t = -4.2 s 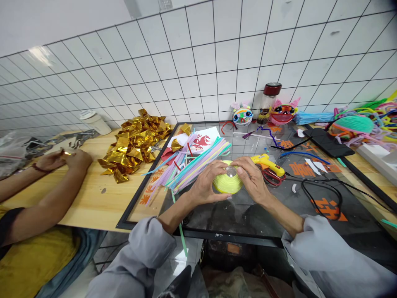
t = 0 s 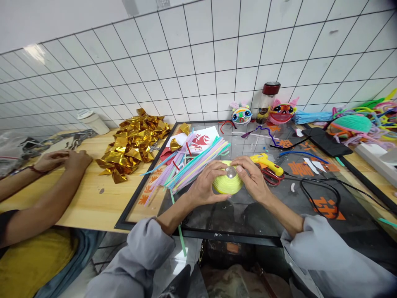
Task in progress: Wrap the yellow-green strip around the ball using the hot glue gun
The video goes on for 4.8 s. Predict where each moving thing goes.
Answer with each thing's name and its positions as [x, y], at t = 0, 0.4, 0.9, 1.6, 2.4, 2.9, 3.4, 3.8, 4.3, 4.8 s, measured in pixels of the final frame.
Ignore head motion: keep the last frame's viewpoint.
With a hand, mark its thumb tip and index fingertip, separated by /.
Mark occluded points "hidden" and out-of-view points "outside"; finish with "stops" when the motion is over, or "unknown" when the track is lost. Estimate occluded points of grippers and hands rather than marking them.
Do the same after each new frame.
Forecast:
left hand: [231, 197]/[229, 174] [231, 197]/[228, 174] [231, 197]/[229, 174] [231, 198]/[225, 170] [233, 197]/[227, 171] [233, 197]/[228, 168] [232, 196]/[226, 167] [232, 196]/[227, 168] [232, 196]/[227, 169] [231, 196]/[224, 167]
right hand: [237, 167]/[229, 167] [236, 168]/[229, 169] [235, 171]/[227, 168] [232, 174]/[223, 170] [235, 176]/[225, 175] [236, 172]/[225, 169] [238, 173]/[228, 174] [242, 167]/[232, 166] [241, 170]/[227, 165] [238, 170]/[226, 165]

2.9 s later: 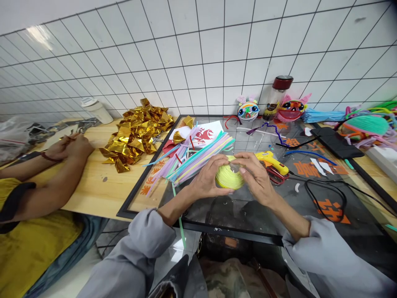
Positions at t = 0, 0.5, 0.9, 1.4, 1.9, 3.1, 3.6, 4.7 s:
yellow hot glue gun: [270, 160] [270, 160] [270, 160] [270, 160] [270, 160] [264, 157] [263, 157] [256, 146]
left hand: [235, 193]/[232, 164] [234, 192]/[230, 163] [234, 193]/[231, 164] [234, 192]/[231, 165] [233, 192]/[228, 163] [233, 188]/[227, 162] [231, 186]/[223, 160] [234, 190]/[225, 162]
right hand: [241, 169]/[229, 165] [243, 170]/[232, 170] [247, 164]/[236, 162] [245, 167]/[231, 161] [243, 167]/[230, 161] [265, 160]/[271, 158] [263, 161]/[272, 163] [258, 155]/[262, 147]

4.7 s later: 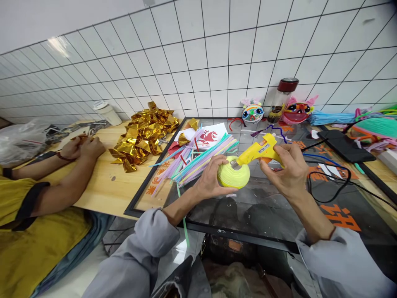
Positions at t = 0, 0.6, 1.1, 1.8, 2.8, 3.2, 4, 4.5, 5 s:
yellow hot glue gun: [261, 149] [262, 151] [261, 149] [262, 150] [261, 152] [276, 149] [266, 159] [274, 160] [274, 160]
right hand: [263, 157]/[267, 149] [264, 157]/[269, 151] [262, 158]/[266, 151] [263, 159]/[266, 151] [260, 160]/[262, 152] [271, 155]/[278, 152] [264, 160]/[273, 160] [259, 160]/[258, 152] [258, 165]/[259, 176]

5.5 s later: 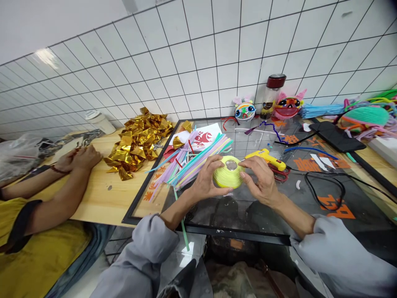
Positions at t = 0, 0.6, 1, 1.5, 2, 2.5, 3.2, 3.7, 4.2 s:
left hand: [232, 190]/[225, 167] [232, 190]/[225, 169] [231, 190]/[224, 169] [231, 189]/[225, 167] [232, 190]/[226, 168] [230, 187]/[221, 165] [227, 179]/[223, 168] [229, 179]/[223, 169] [229, 186]/[223, 169]
right hand: [241, 173]/[237, 168] [237, 179]/[226, 174] [236, 178]/[227, 175] [238, 181]/[228, 177] [238, 178]/[229, 175] [232, 178]/[235, 151] [229, 179]/[232, 162] stops

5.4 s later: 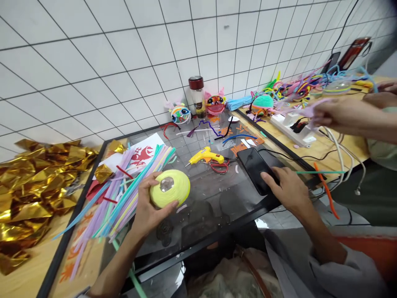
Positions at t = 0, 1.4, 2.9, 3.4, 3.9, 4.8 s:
right hand: [265, 171]/[269, 172] [251, 158]/[253, 161] [262, 153]/[254, 163] [273, 162]/[269, 165] [197, 217]/[188, 197] [179, 187]/[163, 190]

